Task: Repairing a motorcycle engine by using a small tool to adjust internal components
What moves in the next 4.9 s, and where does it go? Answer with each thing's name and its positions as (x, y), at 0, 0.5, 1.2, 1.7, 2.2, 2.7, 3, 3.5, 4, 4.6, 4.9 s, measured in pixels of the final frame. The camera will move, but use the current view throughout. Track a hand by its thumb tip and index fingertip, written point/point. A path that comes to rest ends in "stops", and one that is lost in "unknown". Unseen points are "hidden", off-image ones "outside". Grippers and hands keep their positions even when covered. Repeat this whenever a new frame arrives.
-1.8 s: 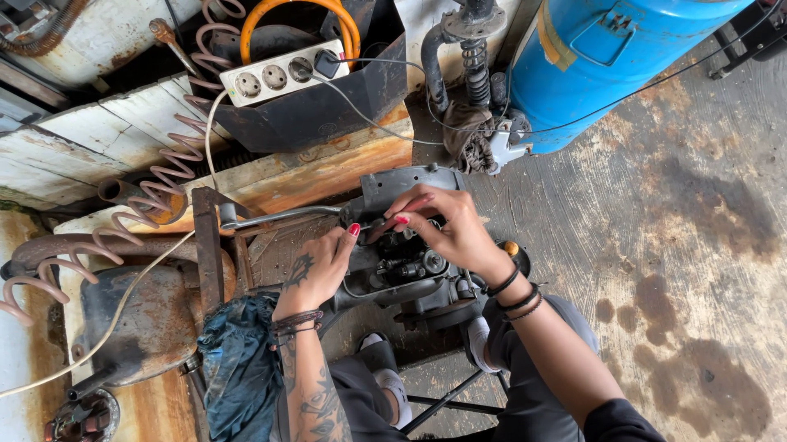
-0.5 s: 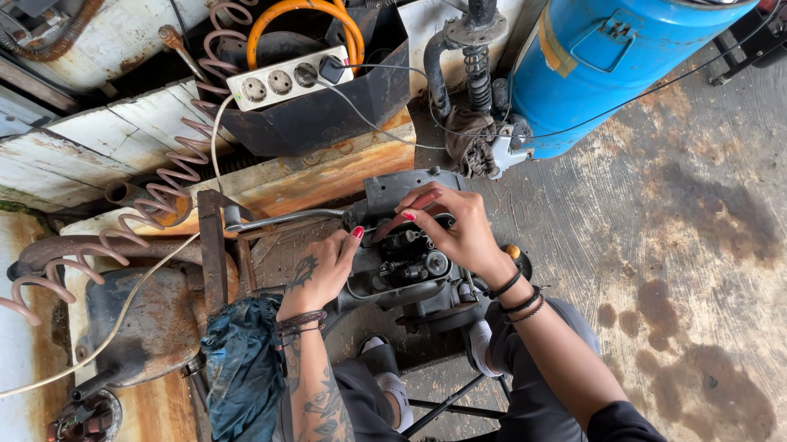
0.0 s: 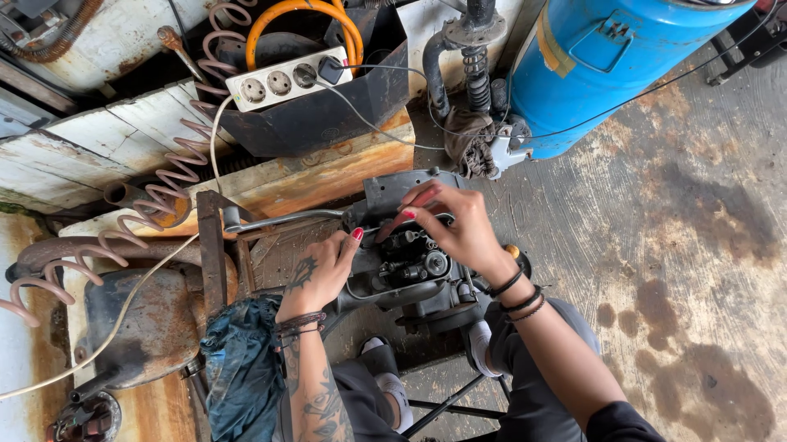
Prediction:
reddish-brown long-handled brush: (406, 215) (404, 216) (399, 221) (400, 218) (397, 220) (426, 203) (420, 208) (431, 202) (428, 211) (417, 218) (417, 218)
left hand: (357, 232)/(350, 259) (356, 231)/(349, 260) (357, 232)/(348, 260) (360, 235)/(348, 260) (359, 230)/(348, 255) (365, 221)/(360, 246) (367, 223)/(362, 247) (362, 225)/(362, 241) stops
right hand: (404, 212)/(406, 208) (398, 215)/(402, 214) (389, 222)/(393, 222) (393, 220)/(396, 218) (390, 222)/(388, 216) (422, 197)/(425, 171) (416, 203)/(420, 194) (418, 200)/(425, 198) (418, 199)/(418, 204) (401, 212)/(403, 218) (400, 214)/(402, 218)

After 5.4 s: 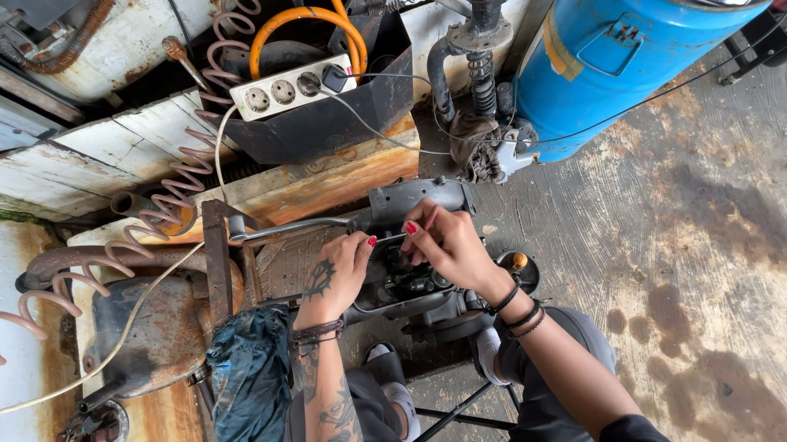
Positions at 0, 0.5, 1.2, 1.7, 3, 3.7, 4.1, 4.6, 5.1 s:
reddish-brown long-handled brush: (422, 232) (426, 231) (429, 231) (415, 237) (431, 225) (415, 222) (409, 239) (432, 222) (459, 221)
left hand: (372, 238)/(368, 243) (369, 237)/(368, 247) (370, 237)/(369, 245) (371, 237)/(370, 244) (363, 231)/(362, 260) (342, 243)/(340, 266) stops
right hand: (406, 227)/(405, 232) (414, 223)/(413, 227) (417, 220)/(411, 228) (400, 233)/(399, 237) (443, 209)/(428, 219) (426, 219)/(417, 216) (432, 236)/(421, 230) (429, 217)/(450, 217) (451, 221)/(477, 218)

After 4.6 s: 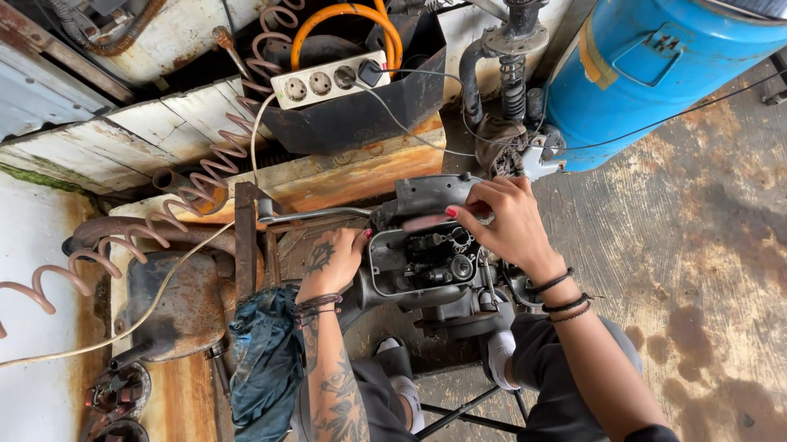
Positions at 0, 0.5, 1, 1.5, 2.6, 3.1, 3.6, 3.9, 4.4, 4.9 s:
reddish-brown long-handled brush: (455, 216) (481, 218) (516, 211) (504, 238) (473, 246) (477, 246) (477, 247) (496, 246) (499, 255) (501, 255)
left hand: (366, 231)/(361, 259) (367, 230)/(363, 258) (366, 232)/(361, 260) (368, 232)/(360, 258) (402, 227)/(396, 238) stops
right hand: (452, 210)/(473, 213) (474, 217)/(499, 217) (512, 211)/(539, 216) (499, 236)/(523, 233) (467, 247)/(485, 250) (471, 244)/(495, 250) (472, 245)/(495, 249) (489, 242)/(514, 251) (493, 256)/(498, 253) (497, 259)/(505, 246)

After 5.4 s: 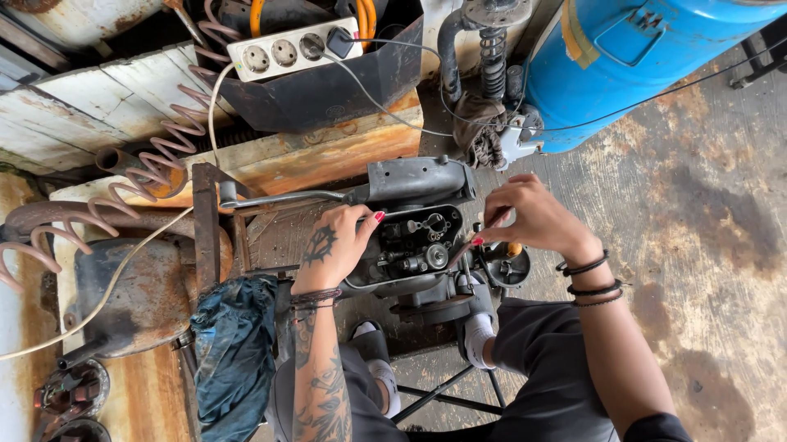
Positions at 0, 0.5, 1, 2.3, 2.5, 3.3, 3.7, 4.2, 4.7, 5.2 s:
reddish-brown long-handled brush: (480, 236) (472, 224) (460, 237) (461, 234) (462, 230) (455, 241) (459, 239) (458, 237) (464, 224) (454, 253)
right hand: (475, 242)/(485, 227) (467, 225)/(484, 225) (451, 234)/(475, 238) (453, 234)/(477, 234) (456, 229)/(484, 229) (448, 237)/(474, 237) (453, 237)/(476, 234) (451, 235)/(474, 230) (459, 225)/(485, 218) (445, 247)/(467, 240)

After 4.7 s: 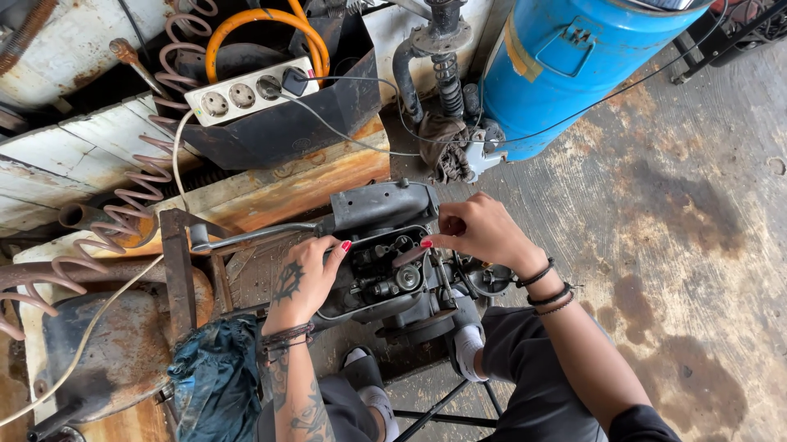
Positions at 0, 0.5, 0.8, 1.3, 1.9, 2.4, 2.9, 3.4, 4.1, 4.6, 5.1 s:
reddish-brown long-handled brush: (430, 242) (423, 271) (428, 244) (449, 225) (412, 214) (441, 244) (437, 230) (454, 223) (451, 226) (438, 245) (437, 239)
right hand: (425, 243)/(450, 234) (413, 267)/(434, 257) (424, 247)/(449, 233) (450, 222)/(453, 215) (435, 222)/(412, 203) (450, 248)/(439, 247) (434, 233)/(437, 224) (454, 229)/(460, 219) (445, 232)/(458, 225) (433, 246)/(449, 238) (429, 244)/(449, 241)

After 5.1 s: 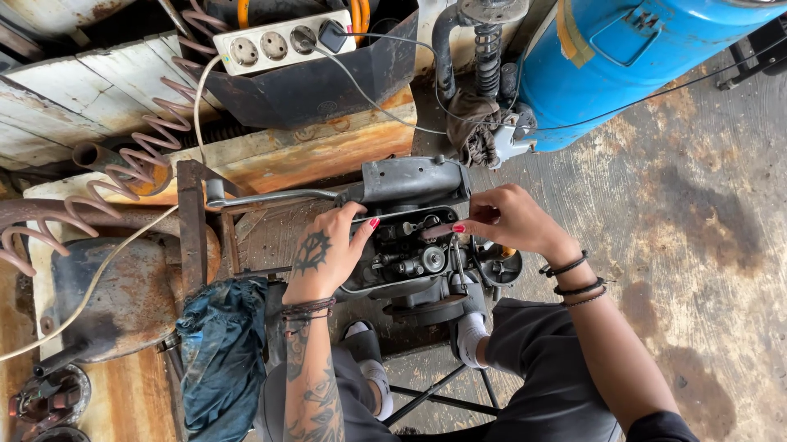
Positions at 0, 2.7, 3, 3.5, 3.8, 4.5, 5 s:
reddish-brown long-handled brush: (465, 225) (605, 284) (474, 135) (428, 217) (463, 233) (459, 233) (480, 225)
right hand: (457, 229)/(477, 228) (615, 290)/(565, 278) (491, 163)/(492, 129) (436, 210)/(427, 210) (452, 238)/(466, 233) (445, 233)/(458, 237) (480, 228)/(475, 214)

